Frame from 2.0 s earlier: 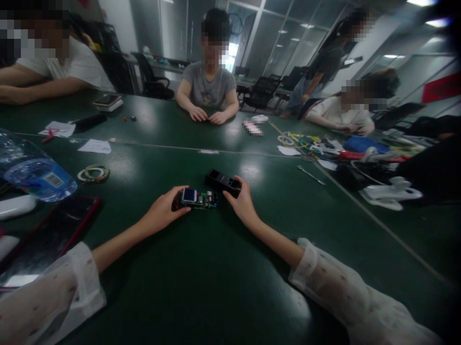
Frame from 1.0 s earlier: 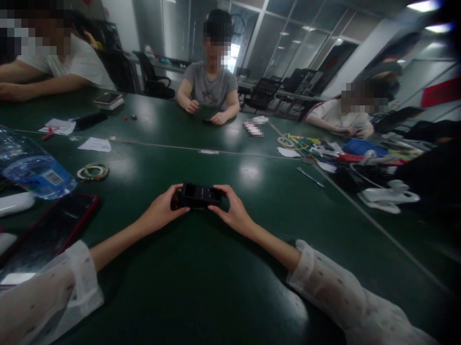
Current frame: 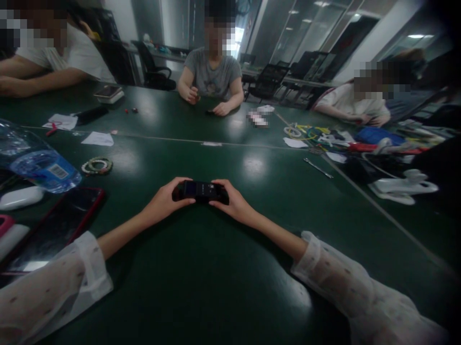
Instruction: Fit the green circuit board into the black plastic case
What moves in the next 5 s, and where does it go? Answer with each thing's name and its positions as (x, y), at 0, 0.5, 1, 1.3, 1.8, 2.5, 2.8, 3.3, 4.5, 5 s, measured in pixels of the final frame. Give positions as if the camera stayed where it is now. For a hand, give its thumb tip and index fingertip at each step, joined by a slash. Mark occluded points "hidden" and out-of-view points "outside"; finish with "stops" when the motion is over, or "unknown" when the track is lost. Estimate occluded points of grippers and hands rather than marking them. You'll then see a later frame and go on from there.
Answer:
black plastic case: (202, 192) (203, 192) (203, 192) (203, 191) (203, 191) (204, 190) (205, 189) (225, 171) (221, 176) (212, 179)
right hand: (212, 204)/(212, 183) (212, 203)/(212, 182) (213, 203)/(212, 182) (213, 202)/(213, 182) (213, 202)/(213, 182) (212, 202)/(213, 181) (213, 201)/(214, 182) (227, 184)/(236, 168) (225, 187)/(231, 170) (221, 191)/(226, 172)

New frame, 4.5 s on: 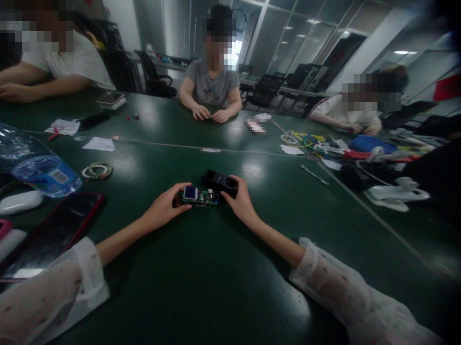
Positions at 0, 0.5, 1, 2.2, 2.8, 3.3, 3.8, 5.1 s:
black plastic case: (220, 182) (211, 184) (204, 192) (201, 198) (202, 198) (201, 196) (203, 194) (222, 181)
right hand: (224, 192)/(230, 176) (219, 197)/(225, 178) (213, 205)/(215, 185) (210, 210)/(209, 189) (211, 209)/(209, 187) (211, 208)/(212, 187) (212, 206)/(214, 187) (226, 191)/(233, 175)

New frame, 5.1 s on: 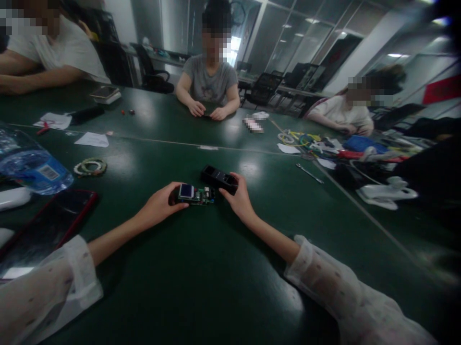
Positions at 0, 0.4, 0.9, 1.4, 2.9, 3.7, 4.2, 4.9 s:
black plastic case: (219, 179) (219, 180) (207, 182) (201, 191) (198, 194) stops
right hand: (223, 190)/(231, 174) (222, 188)/(229, 176) (216, 195)/(222, 176) (210, 204)/(211, 184) (208, 207)/(208, 187) stops

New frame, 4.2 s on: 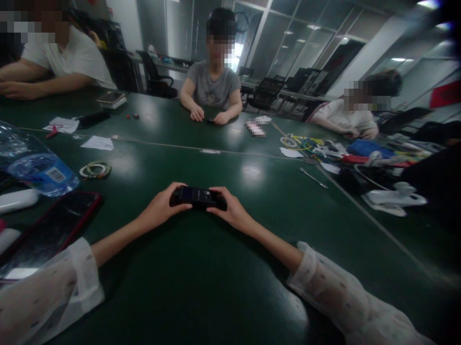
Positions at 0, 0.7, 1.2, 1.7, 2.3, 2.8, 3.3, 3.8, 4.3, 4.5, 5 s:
black plastic case: (200, 197) (200, 197) (199, 197) (200, 196) (219, 179) (220, 184) (220, 184) (213, 181) (202, 193) (200, 198) (199, 198)
right hand: (210, 210)/(210, 190) (209, 210)/(210, 190) (209, 210)/(210, 190) (209, 210)/(210, 190) (223, 193)/(232, 178) (222, 193)/(231, 178) (223, 194)/(229, 179) (220, 197)/(228, 177) (211, 208)/(213, 186) (210, 210)/(210, 189) (210, 210)/(210, 190)

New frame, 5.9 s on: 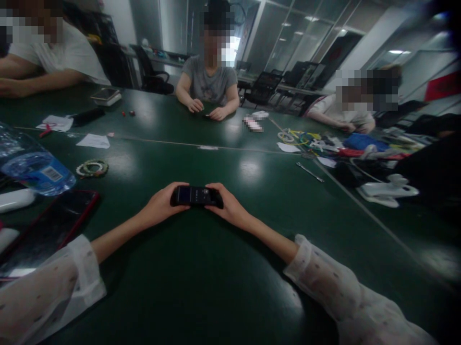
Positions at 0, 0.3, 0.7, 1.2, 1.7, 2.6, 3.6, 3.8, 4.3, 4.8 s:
black plastic case: (197, 196) (197, 196) (197, 196) (197, 196) (197, 195) (198, 193) (198, 193) (199, 193) (208, 180) (219, 179)
right hand: (208, 208)/(207, 187) (208, 208)/(207, 187) (208, 208)/(207, 187) (208, 207)/(207, 186) (208, 207)/(208, 186) (208, 206)/(207, 185) (207, 205)/(207, 185) (208, 204)/(208, 185) (217, 193)/(224, 175) (223, 187)/(231, 175)

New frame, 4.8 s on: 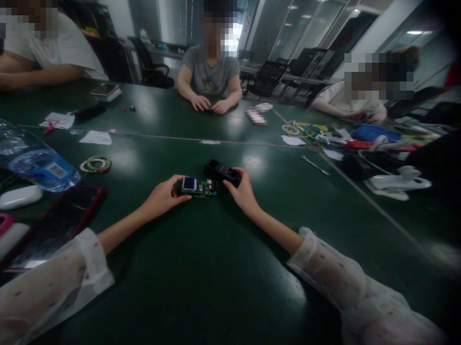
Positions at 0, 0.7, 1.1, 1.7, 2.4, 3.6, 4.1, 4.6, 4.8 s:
black plastic case: (222, 173) (224, 167) (205, 181) (203, 184) (203, 187) (200, 189) stops
right hand: (226, 181)/(234, 169) (226, 179)/(235, 165) (214, 194)/(218, 173) (212, 197)/(214, 176) (210, 201)/(211, 180) (211, 202)/(209, 181) (210, 202)/(209, 181) (210, 201)/(209, 179) (210, 202)/(210, 177)

